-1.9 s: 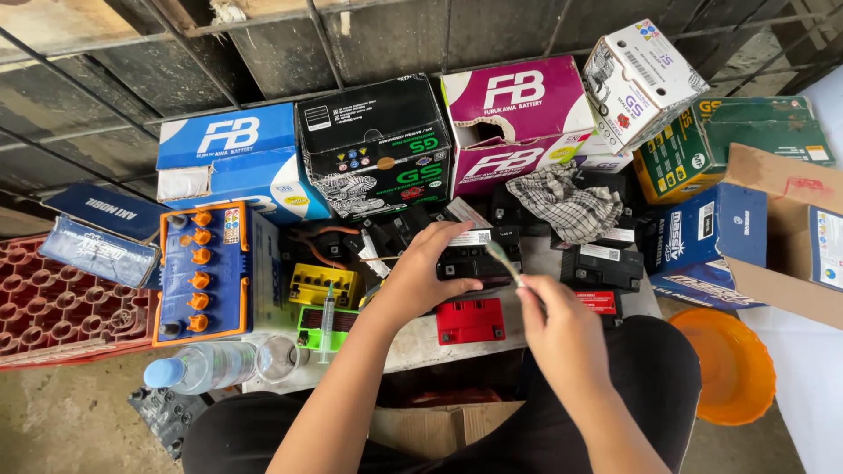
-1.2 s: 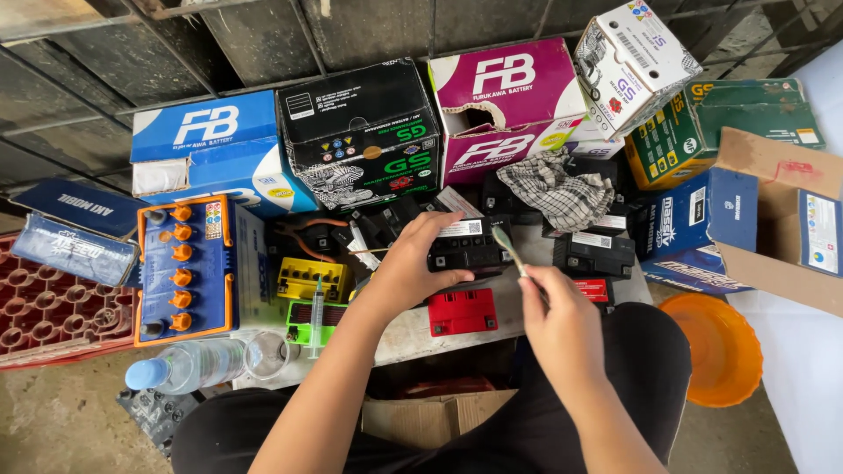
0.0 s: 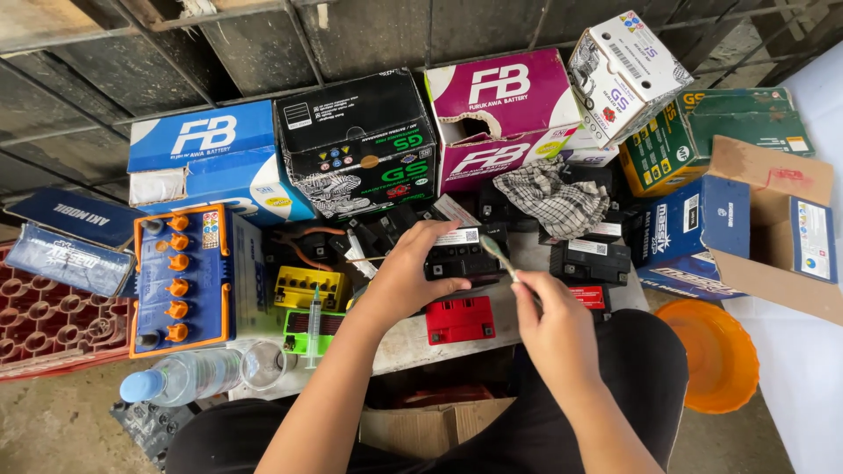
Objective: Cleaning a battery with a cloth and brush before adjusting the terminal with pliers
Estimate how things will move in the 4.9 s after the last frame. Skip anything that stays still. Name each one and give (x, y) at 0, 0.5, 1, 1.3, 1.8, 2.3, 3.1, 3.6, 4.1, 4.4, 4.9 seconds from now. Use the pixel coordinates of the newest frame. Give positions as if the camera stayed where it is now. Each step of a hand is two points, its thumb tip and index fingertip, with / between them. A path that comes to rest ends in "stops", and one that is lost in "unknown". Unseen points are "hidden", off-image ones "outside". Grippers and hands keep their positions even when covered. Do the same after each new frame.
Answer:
toothbrush: (511, 271) (518, 265) (502, 271) (511, 262) (501, 268) (514, 269) (522, 260) (512, 270) (502, 270) (497, 281) (523, 265)
right hand: (517, 290)/(517, 278) (523, 287)/(524, 275) (508, 289)/(510, 278) (514, 284)/(517, 272) (506, 288)/(507, 276) (519, 287)/(520, 276) (526, 282)/(529, 269) (515, 292)/(518, 278) (508, 290)/(509, 278) (503, 303)/(504, 289) (527, 287)/(530, 275)

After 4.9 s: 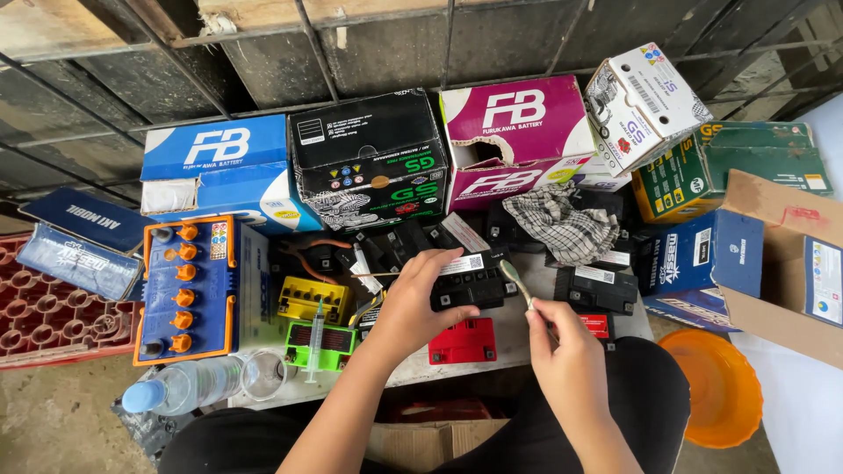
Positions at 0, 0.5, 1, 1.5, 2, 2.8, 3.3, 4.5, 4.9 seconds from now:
toothbrush: (527, 296) (521, 297) (514, 302) (521, 302) (528, 310) (513, 314) hidden hidden hidden
clear plastic syringe: (316, 341) (316, 341) (316, 341) (316, 341) (316, 341) (316, 341) hidden (360, 325) (408, 328)
left hand: (477, 313)/(460, 252) (478, 313)/(461, 253) (478, 312)/(461, 254) (477, 313)/(462, 253) (474, 315)/(460, 253) (476, 309)/(457, 246) (348, 336)/(326, 308) (374, 359)/(354, 322) (413, 356)/(401, 332)
right hand: (530, 319)/(533, 307) (525, 320)/(527, 308) (518, 323)/(520, 312) (524, 322)/(525, 309) (530, 313)/(539, 291) (509, 313)/(528, 283) (518, 310)/(533, 285) (530, 366)/(534, 358) (508, 377)/(511, 363)

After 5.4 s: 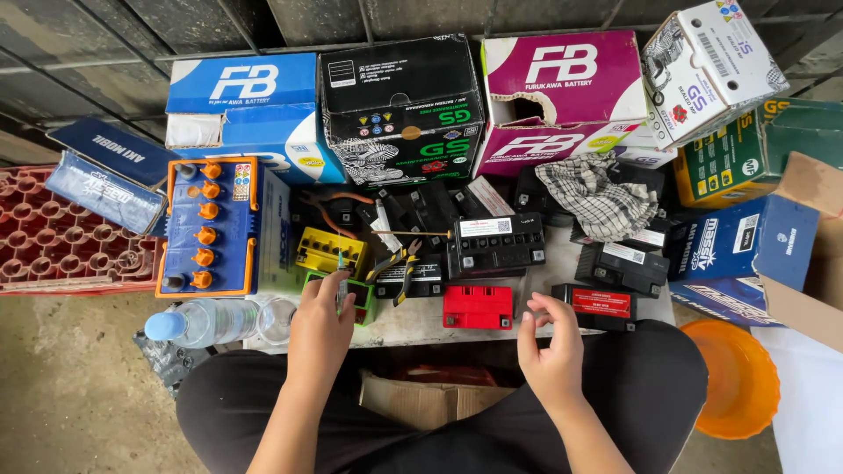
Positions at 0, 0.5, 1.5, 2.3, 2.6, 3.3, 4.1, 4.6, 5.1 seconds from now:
yellow and grey handled pliers: (399, 267) (399, 267) (401, 261) (497, 329) (542, 313) (555, 227) stops
black plastic battery cover strip: hidden hidden hidden hidden hidden hidden hidden (471, 210) (462, 186)
left hand: (350, 297)/(345, 275) (350, 298)/(340, 271) (381, 271)/(391, 246) (490, 342)/(475, 313) (474, 323)/(459, 288) (474, 286)/(474, 212) (473, 220)/(481, 219) (470, 217)/(472, 212) (460, 203)/(464, 187)
right hand: (530, 317)/(535, 298) (528, 313)/(531, 294) (537, 310)/(541, 294) (498, 356)/(492, 310) (530, 333)/(535, 297) (534, 243)/(545, 220) stops

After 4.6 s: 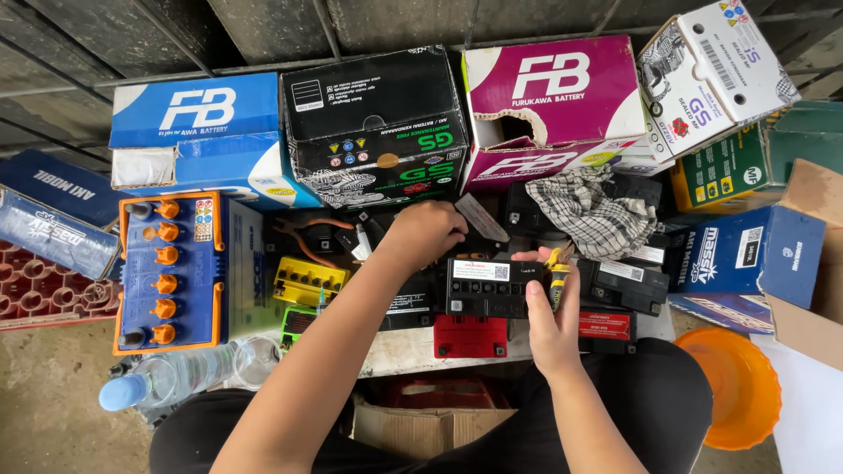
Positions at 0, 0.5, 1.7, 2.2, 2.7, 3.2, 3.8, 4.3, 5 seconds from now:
yellow and grey handled pliers: (557, 275) (555, 275) (551, 267) (591, 288) (583, 317) (540, 388) (541, 364) (556, 311) (548, 299)
black plastic battery cover strip: (460, 236) (449, 218) (395, 304) (397, 307) (399, 310) (402, 314) (402, 314) hidden hidden
left hand: (460, 240)/(461, 235) (447, 232)/(451, 213) (393, 313)/(391, 289) (478, 319)/(464, 267) (479, 325)/(466, 271) (506, 375)/(539, 339) (517, 375)/(522, 324) (477, 317)/(464, 261) (477, 312)/(465, 258)
right hand: (532, 283)/(541, 255) (531, 284)/(539, 255) (531, 278)/(531, 248) (575, 290)/(586, 266) (575, 330)/(593, 305) (520, 381)/(544, 326) (554, 408)/(584, 314) (561, 345)/(598, 291) (546, 336)/(580, 251)

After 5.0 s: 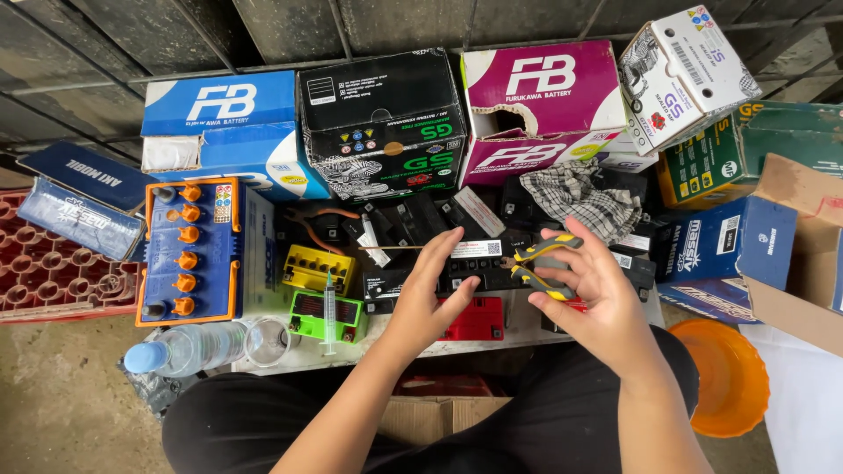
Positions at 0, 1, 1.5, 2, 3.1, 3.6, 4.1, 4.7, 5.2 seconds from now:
yellow and grey handled pliers: (537, 265) (542, 261) (538, 261) (540, 264) (540, 267) (542, 268) (557, 273) (554, 274) (562, 273)
left hand: (473, 280)/(463, 233) (478, 279)/(463, 229) (478, 277)/(478, 247) (477, 278)/(480, 252) (477, 278)/(490, 253) (483, 272)/(493, 258) (485, 271)/(495, 260) (491, 269)/(498, 259) (448, 265)/(451, 261)
right hand: (536, 299)/(565, 220) (545, 288)/(577, 224) (545, 286)/(576, 233) (549, 278)/(574, 238) (558, 275)/(568, 247) (560, 281)/(571, 249) (581, 284)/(591, 256) (576, 285)/(587, 255) (581, 289)/(599, 257)

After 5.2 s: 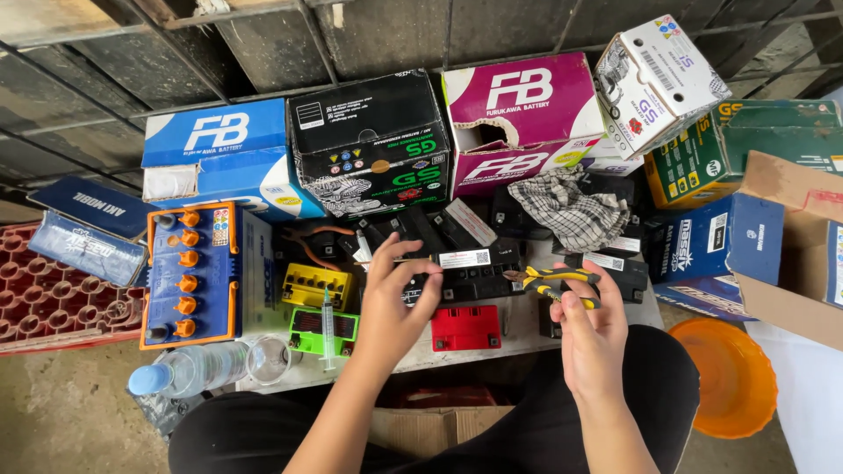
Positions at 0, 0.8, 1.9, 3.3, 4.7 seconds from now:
yellow and grey handled pliers: (549, 280) (542, 282) (540, 282) (503, 268) (512, 275)
left hand: (436, 278)/(439, 273) (388, 306)/(385, 301) (393, 298)/(398, 289) (461, 298)/(449, 263) (460, 296)/(458, 269)
right hand: (567, 295)/(585, 263) (562, 294)/(579, 264) (558, 296)/(577, 264) (505, 299)/(522, 221) (513, 296)/(546, 242)

